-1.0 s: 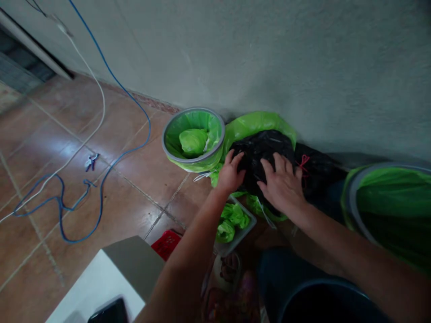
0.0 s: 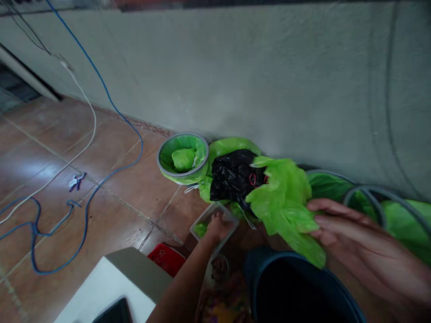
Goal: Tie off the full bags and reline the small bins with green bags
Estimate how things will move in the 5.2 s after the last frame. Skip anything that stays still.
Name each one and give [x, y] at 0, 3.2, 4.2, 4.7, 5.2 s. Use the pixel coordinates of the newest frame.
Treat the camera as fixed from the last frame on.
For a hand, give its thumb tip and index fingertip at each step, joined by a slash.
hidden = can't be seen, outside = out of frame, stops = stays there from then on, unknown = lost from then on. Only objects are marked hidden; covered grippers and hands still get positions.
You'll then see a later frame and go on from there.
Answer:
green bin liner bag: [284, 202] outside outside outside outside
left hand: [234, 217]/[227, 212] [373, 263]/[343, 224] outside [382, 292]/[389, 278] [354, 269]/[356, 250]

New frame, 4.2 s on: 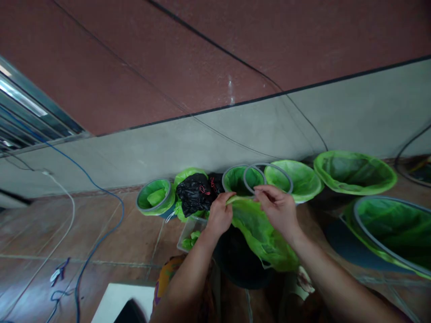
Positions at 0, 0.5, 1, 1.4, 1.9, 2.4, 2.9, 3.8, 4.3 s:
green bin liner bag: [261, 231] [258, 227] [266, 211] [257, 216] [269, 219] [267, 206] [250, 205] [263, 213] [268, 199]
left hand: [229, 204]/[238, 195] [224, 201]/[231, 197] [215, 199]/[217, 193] [230, 199]/[234, 197] [224, 203]/[234, 194] [208, 196]/[212, 189] [210, 193]/[214, 188] [208, 195]/[213, 189] [195, 193]/[198, 186]
right hand: [255, 192]/[251, 190] [263, 194]/[257, 193] [320, 182]/[313, 175] [262, 200]/[258, 183] [263, 196]/[257, 196] [302, 187]/[302, 180] [273, 198]/[283, 176] [312, 181]/[308, 173] unknown

